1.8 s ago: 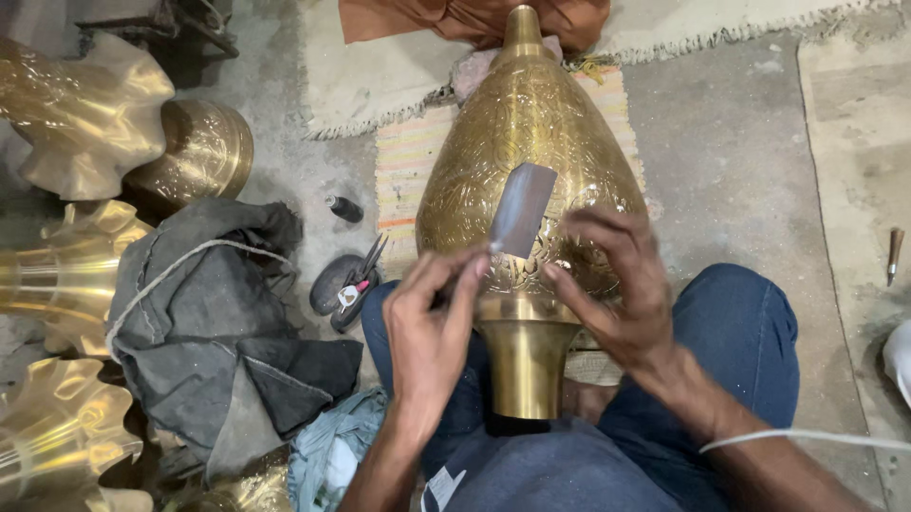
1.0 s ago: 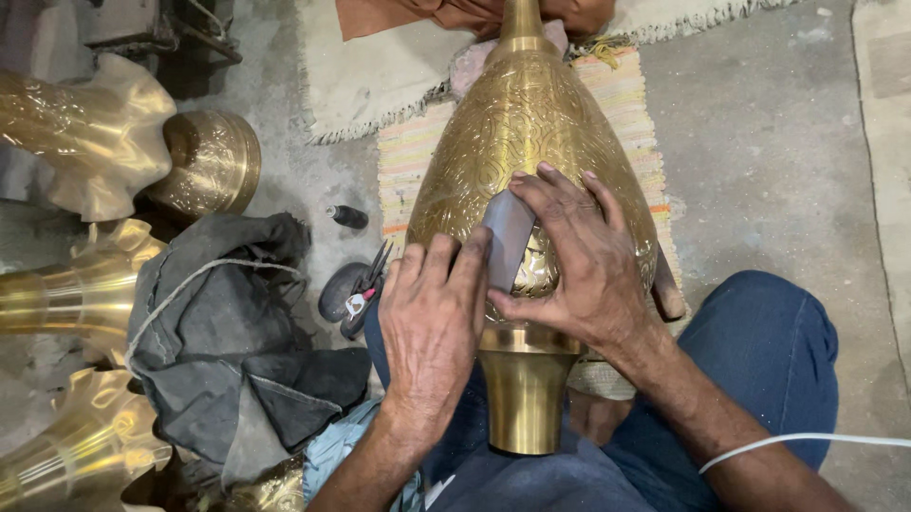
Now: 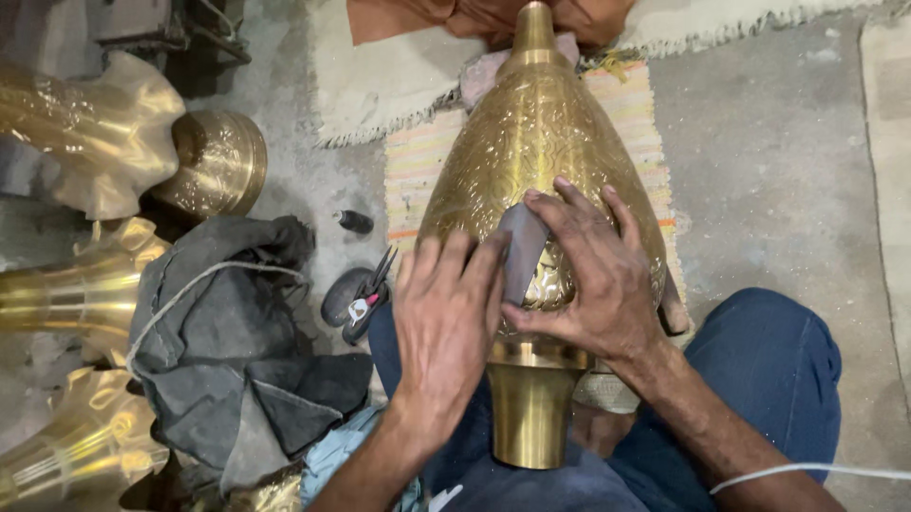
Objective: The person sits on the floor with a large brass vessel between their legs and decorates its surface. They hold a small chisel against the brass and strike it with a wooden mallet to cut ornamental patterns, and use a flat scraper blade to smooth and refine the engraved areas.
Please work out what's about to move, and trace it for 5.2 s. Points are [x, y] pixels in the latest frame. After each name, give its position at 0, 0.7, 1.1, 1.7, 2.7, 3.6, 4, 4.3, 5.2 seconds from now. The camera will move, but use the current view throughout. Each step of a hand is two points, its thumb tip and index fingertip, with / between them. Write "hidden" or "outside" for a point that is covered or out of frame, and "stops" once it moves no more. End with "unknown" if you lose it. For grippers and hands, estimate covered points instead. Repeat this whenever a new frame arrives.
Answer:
left hand: [494, 280]/[498, 241] [494, 285]/[492, 247] [498, 283]/[494, 251] [483, 285]/[483, 255] stops

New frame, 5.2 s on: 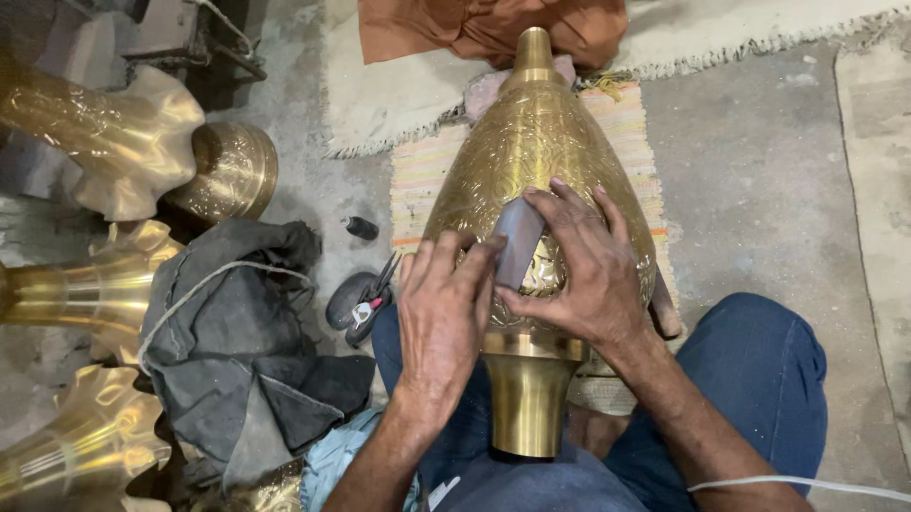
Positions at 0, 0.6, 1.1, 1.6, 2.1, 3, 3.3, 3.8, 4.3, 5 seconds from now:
left hand: [483, 286]/[488, 254] [498, 281]/[502, 237] [494, 284]/[498, 244] [495, 289]/[498, 245] [496, 280]/[497, 244] [499, 268]/[498, 236] [495, 263]/[501, 228] [493, 276]/[495, 245] [496, 279]/[501, 240] [510, 284]/[503, 241]

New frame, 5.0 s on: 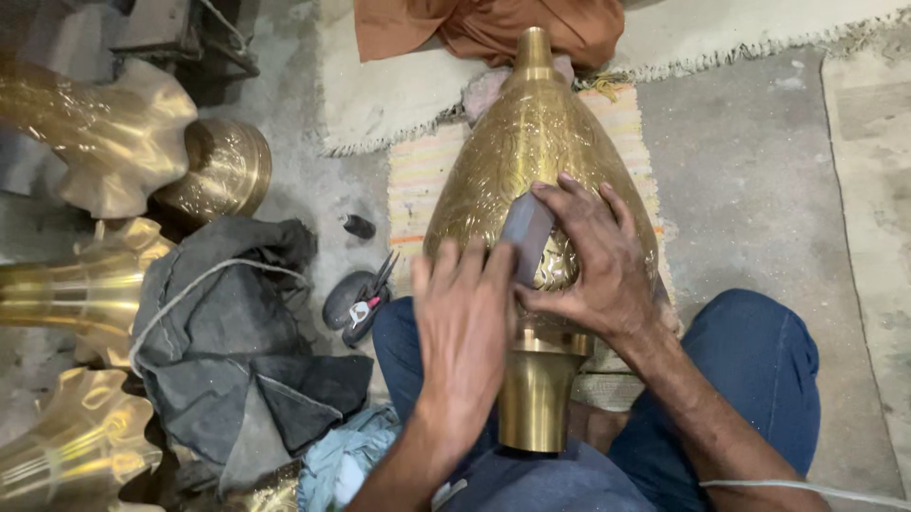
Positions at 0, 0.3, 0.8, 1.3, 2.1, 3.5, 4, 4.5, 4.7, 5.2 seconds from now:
flat grey sharpening stone: [525, 238] [546, 225] [481, 289] [417, 275] stops
small metal chisel: hidden hidden hidden hidden [427, 280] [526, 187] [553, 175] [551, 171] [495, 197] [457, 298]
wooden stick mallet: [666, 306] [666, 306] [666, 306] [666, 306] hidden [655, 293] [683, 170] [661, 108] [675, 153] [662, 313]
left hand: [517, 279]/[511, 236] [527, 213]/[525, 170] [494, 320]/[452, 295] [431, 276]/[404, 273] [422, 298]/[426, 274] [542, 210]/[536, 182] [562, 203]/[547, 175] [561, 198]/[548, 176] [519, 211]/[508, 185] [469, 310]/[464, 286]
right hand: [508, 302]/[542, 190] [517, 295]/[552, 184] [538, 367]/[595, 252] [713, 303]/[746, 269] [613, 307]/[639, 244] [629, 279]/[655, 234] [674, 186]/[692, 175] [654, 153]/[675, 104] [664, 197]/[688, 171] [634, 345]/[652, 296]

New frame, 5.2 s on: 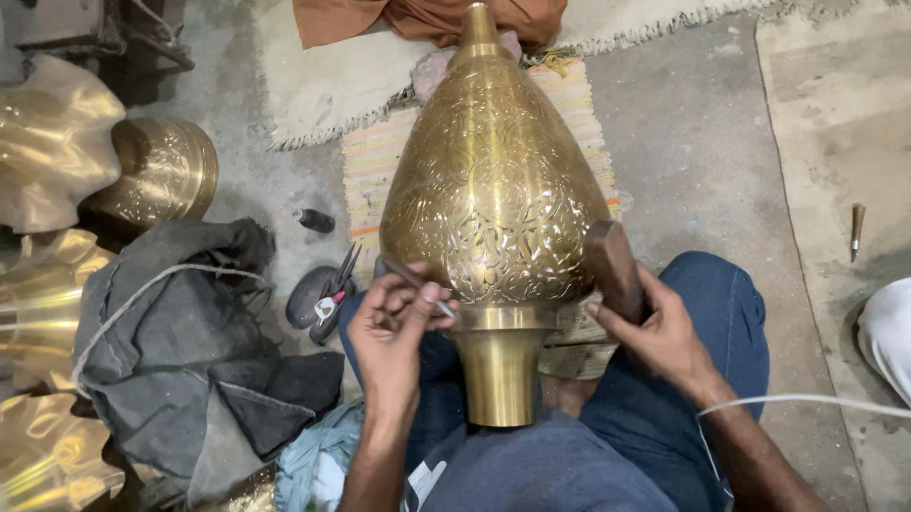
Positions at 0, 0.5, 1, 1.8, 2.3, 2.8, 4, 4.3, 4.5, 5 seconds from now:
small metal chisel: [417, 284] [346, 255] [362, 243] [359, 248] [348, 251] [372, 226] [362, 223] [398, 196] [454, 168] [461, 156]
wooden stick mallet: [621, 282] [635, 221] [626, 255] [628, 244] [637, 227] [651, 242] [651, 238] [637, 159] [576, 129] [572, 123]
left hand: [429, 295]/[423, 272] [362, 262]/[366, 252] [370, 253]/[375, 252] [372, 255]/[374, 257] [360, 255]/[367, 255] [380, 235]/[379, 243] [369, 232]/[375, 237] [413, 210]/[408, 200] [475, 192]/[462, 174] [474, 176]/[462, 155]
right hand: [595, 315]/[610, 266] [587, 243]/[623, 205] [589, 244]/[604, 213] [588, 254]/[607, 218] [598, 243]/[618, 208] [613, 240]/[630, 210] [617, 231]/[628, 205] [616, 204]/[644, 160] [582, 176]/[586, 107] [571, 152]/[558, 106]

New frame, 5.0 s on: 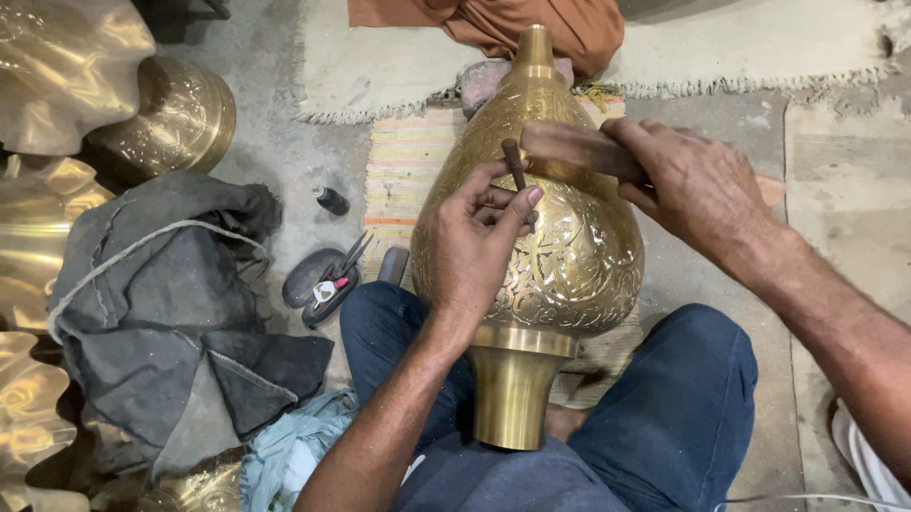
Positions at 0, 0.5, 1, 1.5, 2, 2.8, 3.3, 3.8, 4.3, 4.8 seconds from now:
wooden stick mallet: [626, 161] [623, 97] [627, 60] [621, 112] [610, 95] [610, 114] [601, 104] [603, 88] [599, 78] [636, 47]
left hand: [528, 194]/[516, 170] [538, 197]/[528, 173] [538, 197]/[527, 173] [542, 201]/[528, 176] [539, 197]/[532, 173] [539, 199]/[524, 175] [539, 198]/[526, 170] [535, 199]/[523, 172] [539, 202]/[533, 177] [537, 196]/[531, 167]
right hand: [618, 188]/[616, 141] [642, 136]/[638, 83] [647, 128]/[654, 91] [652, 133]/[648, 86] [642, 128]/[653, 88] [642, 141]/[646, 96] [645, 133]/[645, 90] [630, 123]/[627, 79] [627, 136]/[630, 88] [639, 108]/[640, 66]

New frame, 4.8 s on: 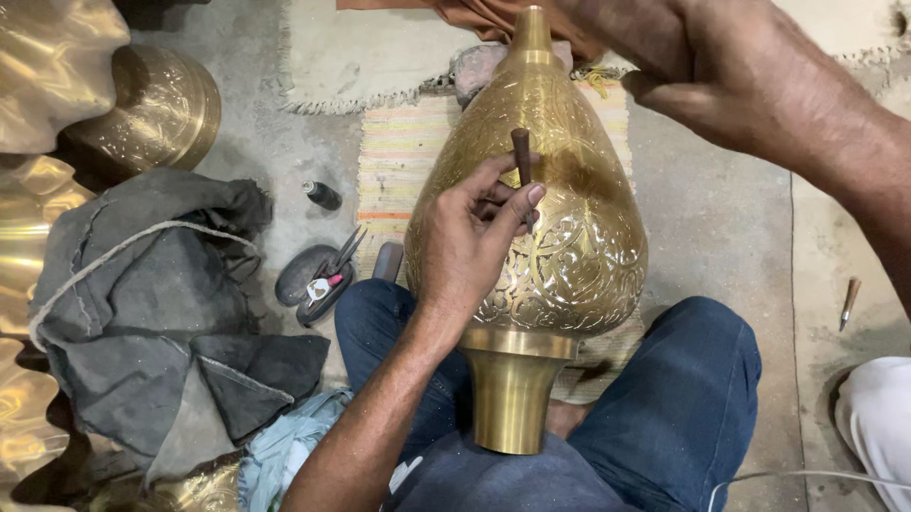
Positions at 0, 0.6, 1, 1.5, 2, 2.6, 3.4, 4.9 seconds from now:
wooden stick mallet: [641, 31] [615, 111] [611, 87] [617, 112] [629, 55] [637, 61] [680, 104] [665, 89]
left hand: [536, 193]/[529, 162] [540, 199]/[524, 168] [537, 195]/[526, 160] [538, 197]/[526, 167] [537, 194]/[523, 158] [539, 195]/[527, 156] [526, 202]/[509, 179] [524, 200]/[508, 172]
right hand: [644, 98]/[645, 52] [651, 140]/[643, 86] [655, 121]/[670, 87] [655, 135]/[640, 77] [630, 125]/[647, 96] [655, 137]/[662, 87] [645, 112]/[675, 93] [616, 123]/[629, 87]

